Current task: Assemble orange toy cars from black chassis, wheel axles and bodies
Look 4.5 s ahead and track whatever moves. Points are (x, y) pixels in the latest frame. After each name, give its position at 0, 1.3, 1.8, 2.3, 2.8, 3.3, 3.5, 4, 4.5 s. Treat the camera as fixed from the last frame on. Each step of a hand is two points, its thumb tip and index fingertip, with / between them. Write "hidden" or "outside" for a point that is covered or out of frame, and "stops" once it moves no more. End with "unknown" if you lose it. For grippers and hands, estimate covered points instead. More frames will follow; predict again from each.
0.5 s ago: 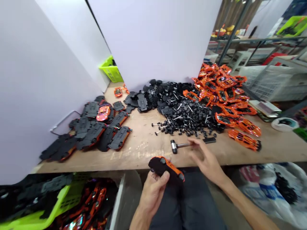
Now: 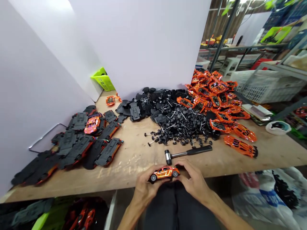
assembled orange toy car: (164, 173) hidden (92, 125) stops
black toy car chassis: (135, 111) (135, 111) (131, 127) (124, 150) (130, 178) (145, 176) (159, 172) (154, 173) (148, 179)
orange toy car body: (241, 147) (241, 147) (241, 147) (241, 147) (241, 147) (241, 147) (241, 147) (240, 146) (151, 173)
metal axle with black wheels: hidden hidden hidden (147, 130) (138, 178) (140, 177) (153, 174) (165, 171) hidden
left hand: (168, 179)/(167, 168) (108, 119)/(100, 114) unknown
right hand: (177, 173)/(175, 166) (195, 147)/(193, 142) (149, 134)/(148, 136) (146, 130)/(145, 129) (151, 165)/(144, 165) (145, 187)/(136, 157) (154, 190)/(148, 154) (236, 147)/(237, 138) (152, 184)/(149, 164)

